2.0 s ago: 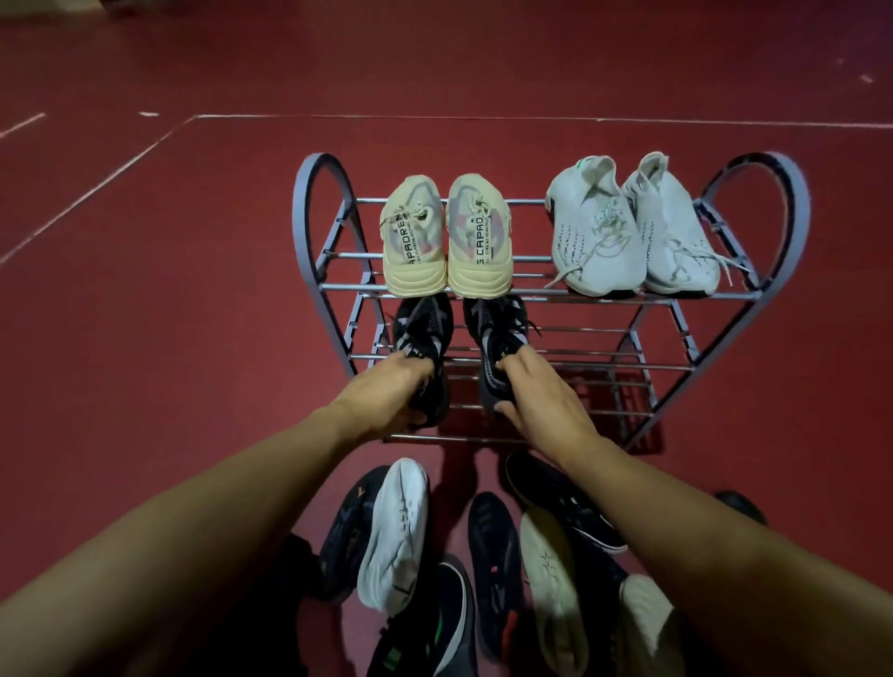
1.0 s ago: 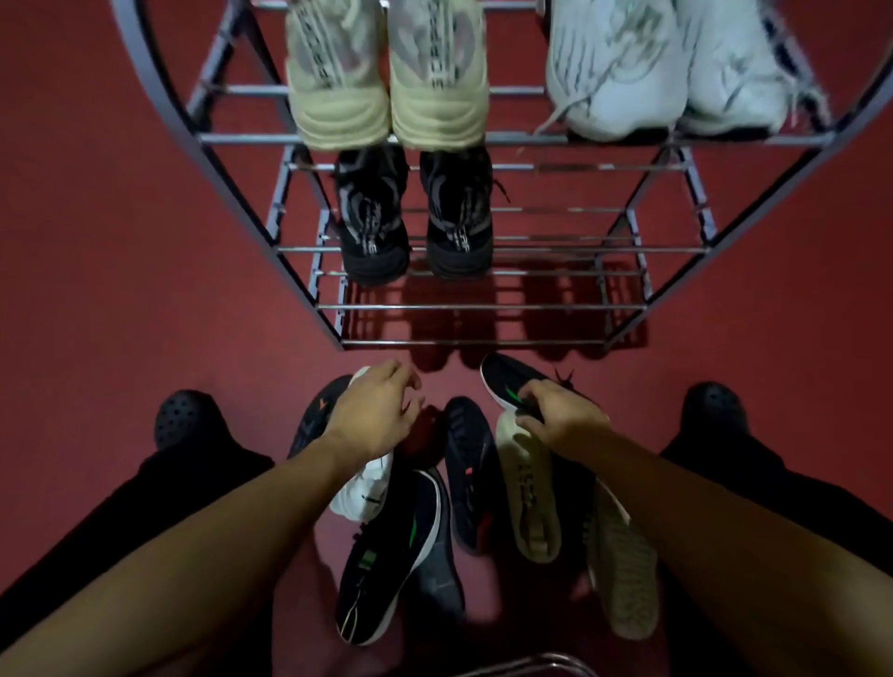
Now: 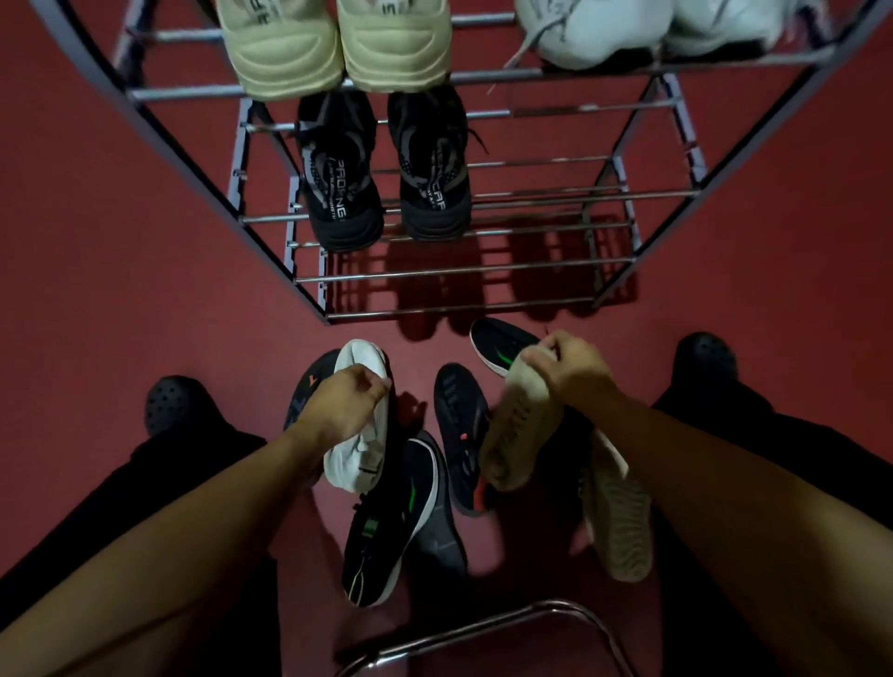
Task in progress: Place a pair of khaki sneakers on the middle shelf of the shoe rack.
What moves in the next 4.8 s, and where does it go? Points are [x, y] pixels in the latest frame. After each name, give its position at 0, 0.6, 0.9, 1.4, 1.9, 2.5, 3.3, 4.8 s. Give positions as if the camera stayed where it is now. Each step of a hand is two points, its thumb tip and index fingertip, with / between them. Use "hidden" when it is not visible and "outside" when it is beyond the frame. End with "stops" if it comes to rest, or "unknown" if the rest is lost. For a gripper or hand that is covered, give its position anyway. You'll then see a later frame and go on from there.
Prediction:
khaki sneaker: [520, 419] [485, 383] [489, 393] [477, 398] [406, 390] [451, 382] [562, 277] [531, 164]
khaki sneaker: [619, 510] [619, 510] [633, 501] [622, 504] [497, 380] [524, 383] [672, 277] [613, 156]
left hand: [388, 377]/[379, 396] [490, 422]/[475, 422] [489, 427]/[475, 425] [476, 430]/[460, 425] [404, 434]/[396, 428] [446, 430]/[442, 417] [552, 353]/[538, 322] [409, 363]/[406, 352]
right hand: [528, 351]/[541, 359] [536, 443]/[536, 440] [616, 436]/[626, 408] [578, 464]/[611, 470] [520, 423]/[538, 383] [537, 437]/[539, 410] [679, 366]/[669, 336] [546, 376]/[551, 358]

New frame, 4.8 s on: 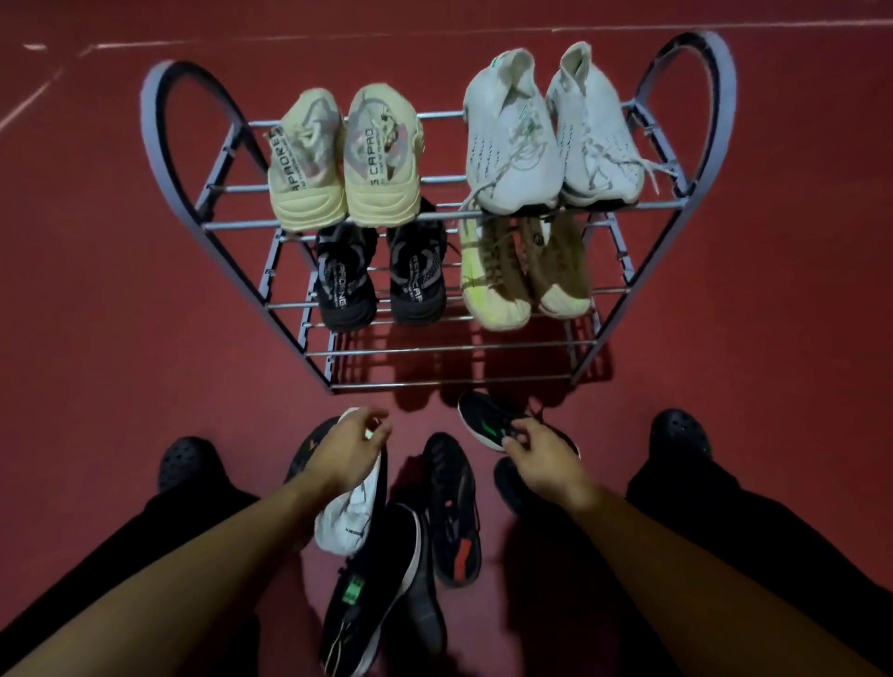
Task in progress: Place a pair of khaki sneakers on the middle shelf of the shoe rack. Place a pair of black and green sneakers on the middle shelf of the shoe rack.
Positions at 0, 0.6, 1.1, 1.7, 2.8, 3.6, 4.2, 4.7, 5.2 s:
black and green sneaker: [371, 592] [371, 592] [365, 587] [409, 499] [383, 445] [387, 430] [384, 427] [384, 452] [361, 453]
black and green sneaker: [505, 422] [505, 422] [505, 422] [505, 422] [505, 422] [513, 418] [505, 433] [438, 460] [428, 435]
left hand: [389, 423]/[389, 415] [324, 525]/[326, 516] [337, 530]/[340, 522] [341, 456]/[339, 467] [383, 491]/[386, 481] [396, 472]/[398, 466] [395, 463]/[399, 464] [396, 488]/[425, 480] [377, 496]/[397, 477]
right hand: [505, 438]/[513, 424] [407, 516]/[417, 501] [382, 528]/[394, 519] [458, 451]/[472, 465] [457, 421]/[472, 396] [456, 407]/[464, 408] [447, 437]/[461, 420] [435, 467]/[428, 454] [431, 462]/[445, 450]

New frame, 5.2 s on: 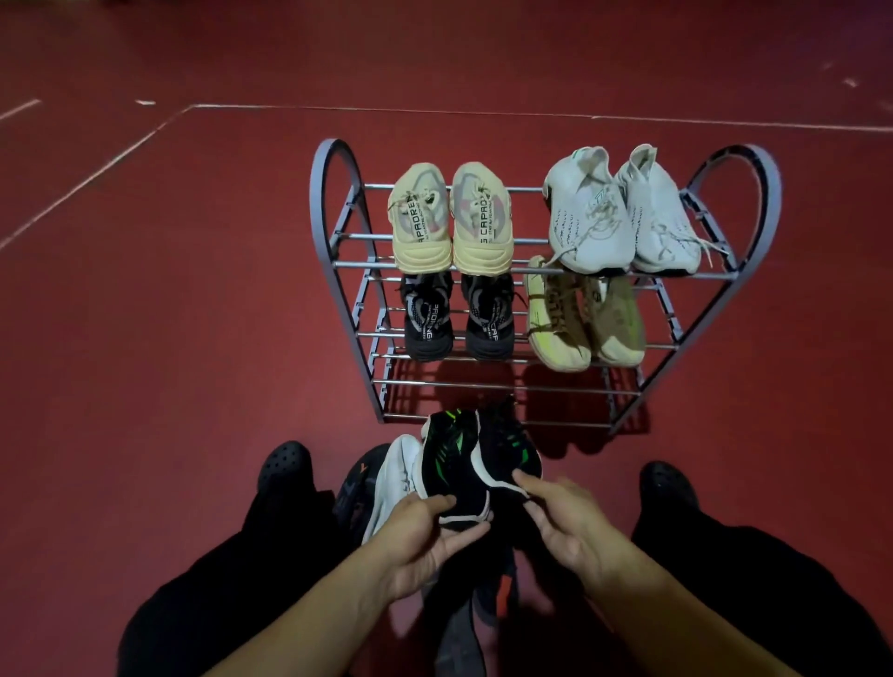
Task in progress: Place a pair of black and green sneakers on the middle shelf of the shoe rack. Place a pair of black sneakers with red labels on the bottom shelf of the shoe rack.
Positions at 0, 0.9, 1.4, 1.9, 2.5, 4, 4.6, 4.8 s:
black and green sneaker: [452, 465] [435, 383] [427, 383] stops
black and green sneaker: [508, 456] [490, 387] [481, 384] stops
black sneaker with red label: [497, 586] [497, 586] [497, 586] [497, 586] [497, 586] [492, 535] [516, 519] [516, 519]
black sneaker with red label: hidden hidden hidden [579, 551] [579, 551] [585, 533] [582, 483] [579, 463]
left hand: [460, 507]/[475, 493] [433, 396]/[435, 387] [425, 395]/[411, 369] [431, 457]/[425, 444] [416, 588]/[414, 583] [507, 602]/[504, 603] [557, 587]/[558, 588] [552, 583]/[552, 588]
right hand: [508, 481]/[515, 475] [502, 398]/[496, 394] [474, 396]/[479, 399] [507, 464]/[511, 458] [493, 609]/[495, 590] [571, 579]/[576, 567] [601, 516]/[600, 516] [580, 492]/[580, 496]

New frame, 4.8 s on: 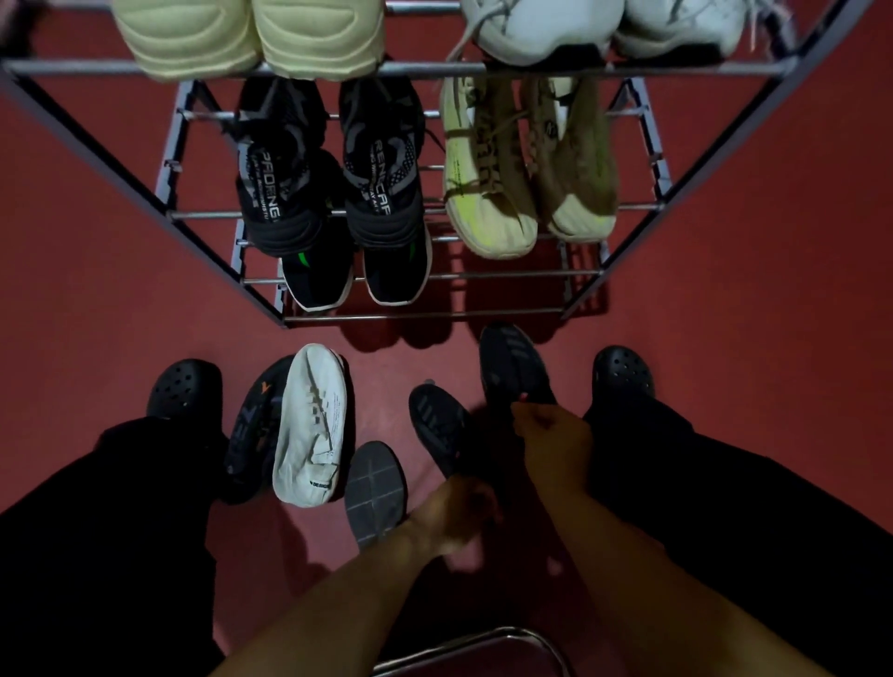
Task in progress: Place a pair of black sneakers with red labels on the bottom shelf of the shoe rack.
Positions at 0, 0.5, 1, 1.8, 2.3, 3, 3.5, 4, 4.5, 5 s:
black sneaker with red label: [446, 433] [377, 424] [394, 430] [403, 439] [398, 449] [431, 420] [467, 332] [484, 290] [489, 294] [476, 270]
black sneaker with red label: [515, 380] [436, 427] [450, 440] [456, 445] [452, 449] [553, 452] [573, 342] [565, 283] [556, 284] [543, 271]
left hand: [484, 504]/[486, 506] [377, 457]/[386, 469] [441, 508]/[436, 468] [434, 494]/[434, 486] [413, 498]/[402, 461] [437, 500]/[442, 440] [451, 403]/[474, 382] [463, 333]/[489, 307] [499, 316]/[469, 283] [491, 306]/[469, 286]
right hand: [519, 405]/[519, 409] [399, 458]/[393, 460] [479, 513]/[478, 491] [485, 507]/[483, 498] [473, 480]/[469, 460] [555, 505]/[574, 475] [572, 405]/[577, 385] [565, 320]/[568, 304] [542, 318]/[572, 294] [540, 304]/[571, 285]

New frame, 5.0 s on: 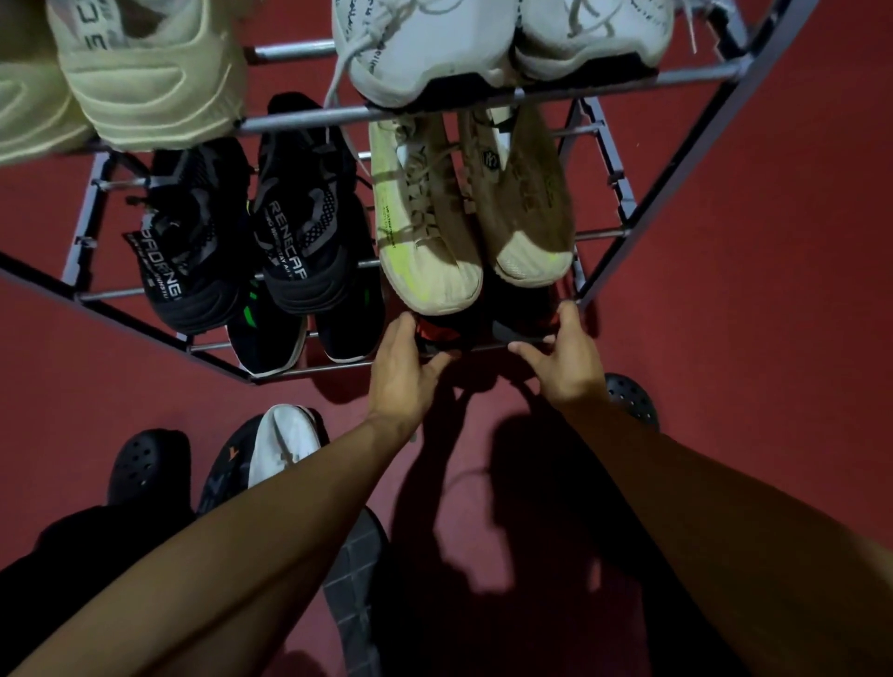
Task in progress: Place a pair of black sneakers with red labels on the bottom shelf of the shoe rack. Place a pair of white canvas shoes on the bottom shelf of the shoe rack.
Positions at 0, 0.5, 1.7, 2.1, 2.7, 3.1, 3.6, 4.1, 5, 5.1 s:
white canvas shoe: hidden hidden [281, 498] [299, 496] [244, 555] [317, 611] [357, 634] [316, 648] [226, 611] [236, 603]
white canvas shoe: hidden hidden hidden [267, 528] [231, 585] [266, 603] [318, 631] [435, 580] [355, 603] [365, 593]
left hand: [454, 354]/[428, 334] [423, 385]/[395, 341] [272, 419]/[256, 412] [299, 406]/[291, 405] [199, 531]/[200, 545] outside outside outside outside/[256, 676] outside/[255, 667]
right hand: [511, 346]/[543, 322] [513, 351]/[553, 321] [319, 448]/[337, 422] [318, 440]/[338, 424] [272, 522]/[282, 555] [316, 628]/[300, 648] outside/[344, 666] [408, 635]/[393, 603] outside/[347, 644] outside/[355, 641]

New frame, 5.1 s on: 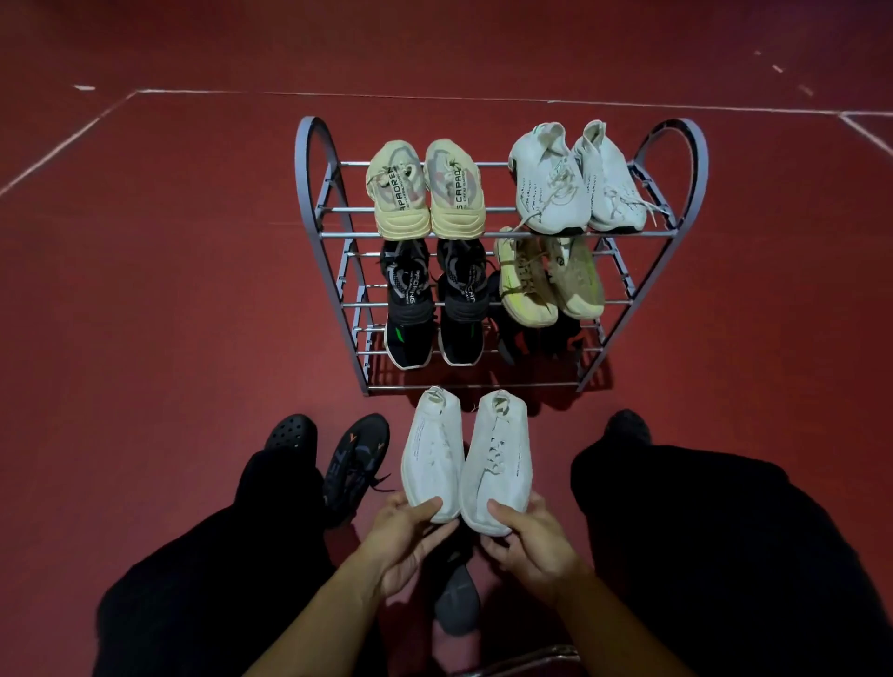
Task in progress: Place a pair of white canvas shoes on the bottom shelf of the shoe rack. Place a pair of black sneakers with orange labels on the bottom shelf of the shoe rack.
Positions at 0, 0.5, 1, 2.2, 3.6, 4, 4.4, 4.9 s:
white canvas shoe: [433, 455] [421, 443] [416, 395] [421, 381] stops
white canvas shoe: [497, 462] [486, 437] [460, 394] [459, 386] stops
black sneaker with orange label: [356, 468] [356, 468] [356, 468] [366, 463] [434, 471] [438, 467] [438, 472] [448, 462]
black sneaker with orange label: [453, 586] [453, 586] [453, 586] [446, 597] [480, 533] [481, 532] [471, 526] [470, 521]
left hand: [445, 504]/[439, 491] [423, 481]/[422, 479] [413, 413]/[410, 410] [364, 462]/[345, 463] [417, 517]/[411, 506] [421, 517]/[422, 506] [417, 520]/[413, 517] [436, 511]/[437, 510]
right hand: [482, 507]/[494, 481] [478, 482]/[479, 472] [461, 418]/[460, 417] [427, 498]/[439, 496] [459, 519]/[468, 514] [475, 557]/[483, 534] [489, 567]/[491, 538] [479, 534]/[483, 519]

